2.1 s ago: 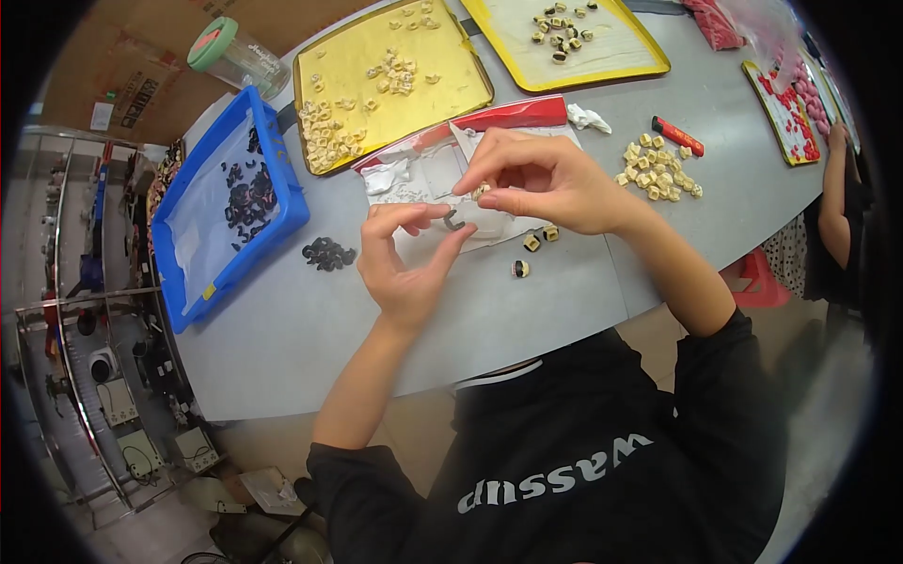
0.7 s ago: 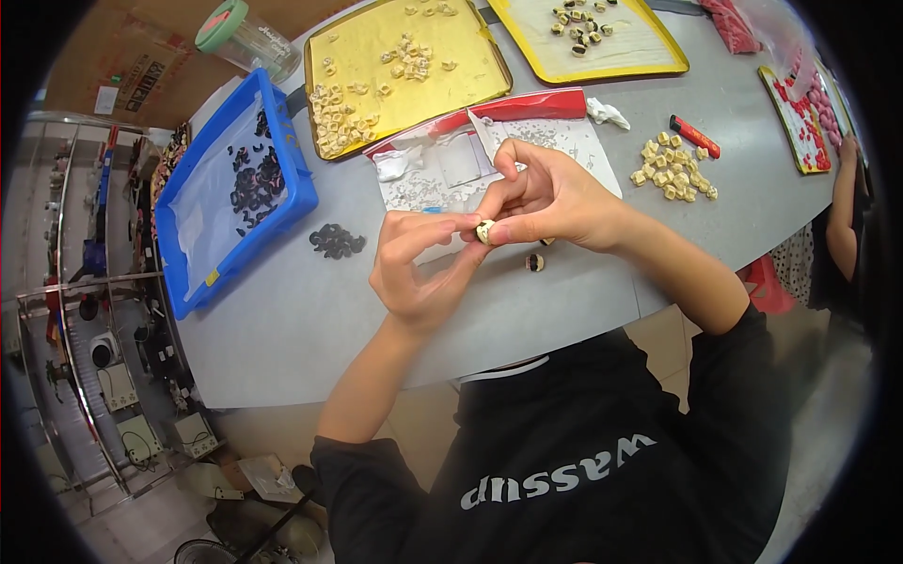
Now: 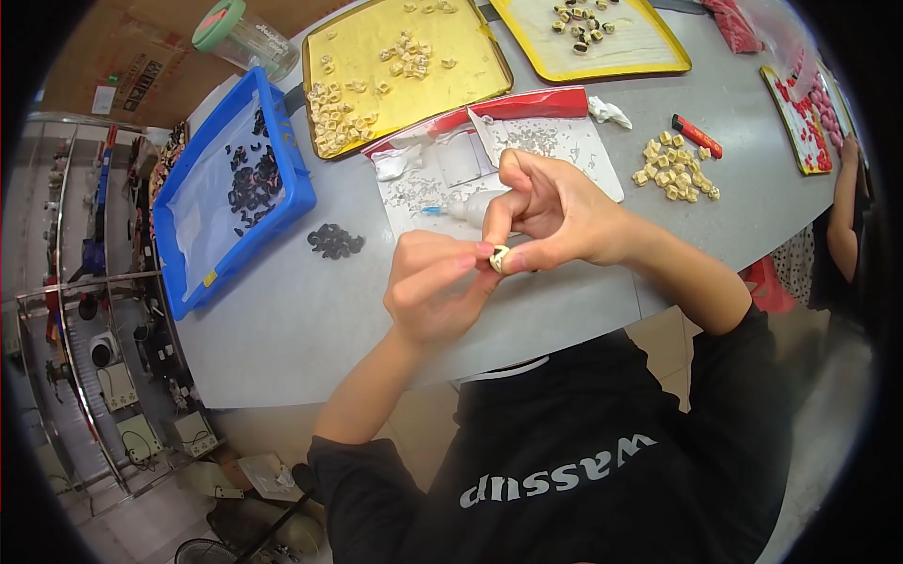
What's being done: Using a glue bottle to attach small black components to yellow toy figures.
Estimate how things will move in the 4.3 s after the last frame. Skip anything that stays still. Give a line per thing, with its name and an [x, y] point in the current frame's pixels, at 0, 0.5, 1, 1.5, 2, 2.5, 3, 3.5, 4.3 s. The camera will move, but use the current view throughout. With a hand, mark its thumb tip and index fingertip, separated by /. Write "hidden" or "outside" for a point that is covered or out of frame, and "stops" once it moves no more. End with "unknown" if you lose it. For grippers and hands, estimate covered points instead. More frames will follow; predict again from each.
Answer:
yellow toy figure: [501, 259] [510, 301] [493, 261] [504, 239] [499, 249] [502, 248] [498, 254] [493, 231] [503, 254]
small curved black component: [497, 254] [503, 298] [501, 272] [498, 247] [493, 253] [493, 252] [489, 257] [484, 234] [504, 253]
left hand: [502, 259]/[465, 256] [498, 286]/[477, 299] [504, 275]/[430, 213] [491, 262]/[464, 234] [474, 250]/[451, 238] [473, 247]/[458, 231] [474, 254]/[459, 234] [465, 242]/[455, 228] [338, 263]/[325, 248]
right hand: [511, 267]/[524, 193] [520, 310]/[525, 219] [519, 261]/[490, 204] [507, 261]/[487, 226] [499, 261]/[480, 226] [503, 252]/[476, 232] [496, 259]/[476, 236] [501, 246]/[479, 224] [504, 244]/[478, 217]

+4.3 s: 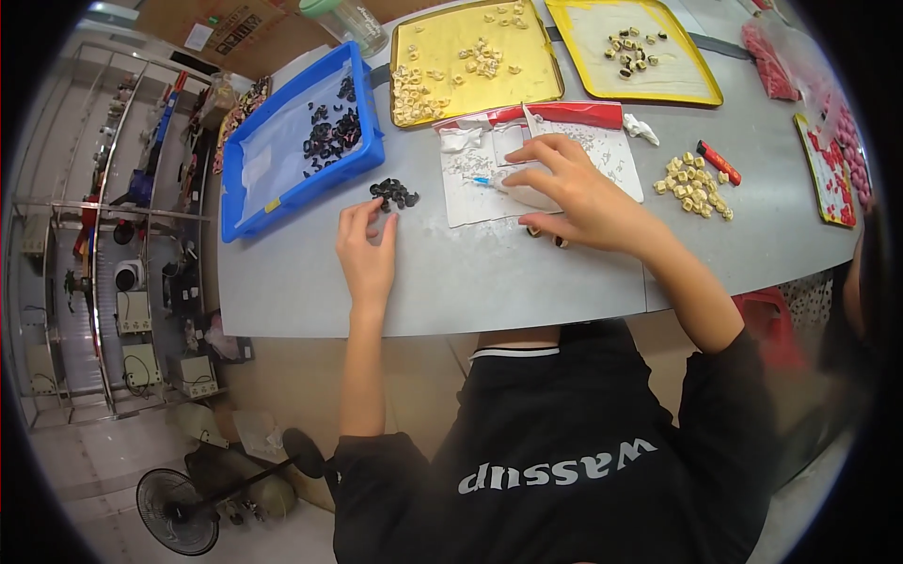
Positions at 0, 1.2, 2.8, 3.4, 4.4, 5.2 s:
glue bottle with blue nozzle: [525, 189] [513, 155] [584, 113] [576, 120] [570, 127] [572, 127]
small curved black component: hidden [373, 206] [519, 185] [521, 194] stops
left hand: [392, 218]/[383, 202] [382, 211]/[371, 208] [524, 194]/[513, 181] [530, 207]/[522, 182] [530, 217]/[521, 184] [529, 215]/[523, 184]
right hand: [536, 222]/[518, 193] [527, 188]/[519, 143] [604, 87]/[565, 102] [594, 95]/[554, 117] [585, 105]/[550, 124] [582, 108]/[553, 121]

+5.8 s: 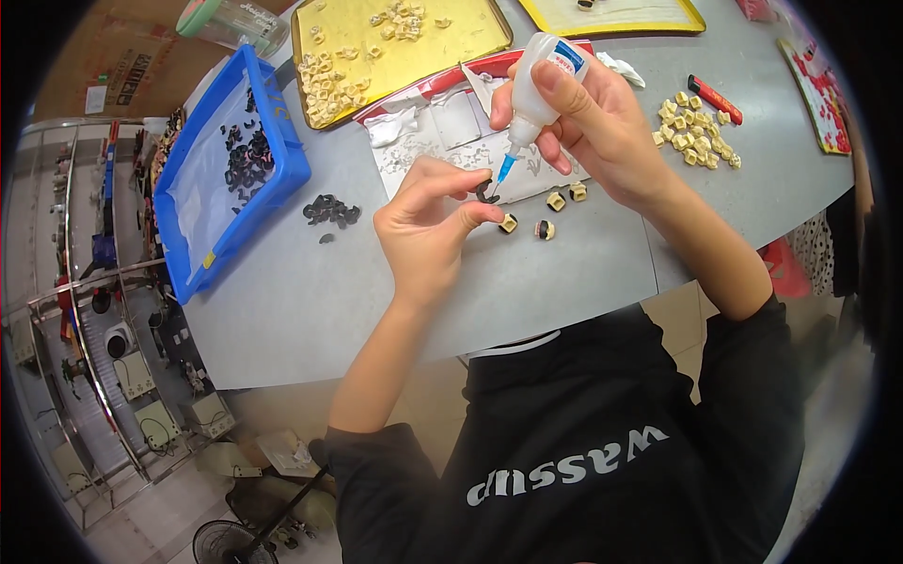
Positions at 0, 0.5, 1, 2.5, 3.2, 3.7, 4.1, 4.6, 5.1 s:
glue bottle with blue nozzle: [539, 87] [549, 79] [551, 73] [484, 181] stops
small curved black component: [484, 192] [484, 191] [479, 184] [384, 138] [445, 156] [459, 151] [471, 167] [477, 179] [497, 228]
yellow toy figure: hidden hidden hidden hidden [494, 117] [473, 147] [480, 163] [488, 175] [508, 229]
left hand: [498, 208]/[484, 172] [500, 210]/[482, 172] [499, 202]/[478, 167] [395, 142]/[374, 123] [458, 168]/[438, 142] [476, 169]/[459, 138] [484, 182]/[464, 148] [499, 194]/[478, 159] [522, 231]/[487, 218]
right hand: [549, 62]/[509, 83] [564, 50]/[520, 79] [572, 51]/[520, 71] [646, 138]/[641, 127] [503, 126]/[496, 106] [485, 147]/[484, 127] [484, 162]/[491, 139] [493, 181]/[511, 128] [511, 235]/[523, 156]

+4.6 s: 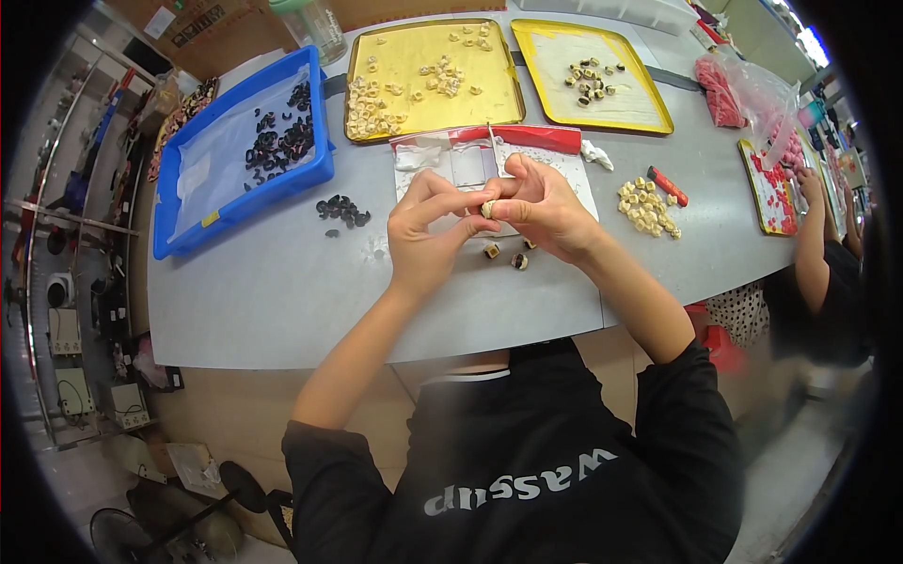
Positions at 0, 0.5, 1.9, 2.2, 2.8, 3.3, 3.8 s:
small curved black component: [481, 210] [491, 247] hidden hidden hidden hidden hidden
yellow toy figure: [490, 209] [498, 249] [552, 129] [577, 91] [588, 90] [570, 95] [538, 166]
left hand: [492, 227]/[487, 194] [507, 255]/[486, 237] [476, 387]/[476, 386] [415, 322]/[399, 311] [450, 279]/[443, 266] [450, 288]/[436, 267] [418, 316]/[407, 309]
right hand: [495, 212]/[514, 179] [502, 251]/[519, 200] [567, 129]/[546, 114] [599, 100]/[579, 82] [610, 93]/[591, 73] [590, 101]/[570, 85] [545, 166]/[539, 148]

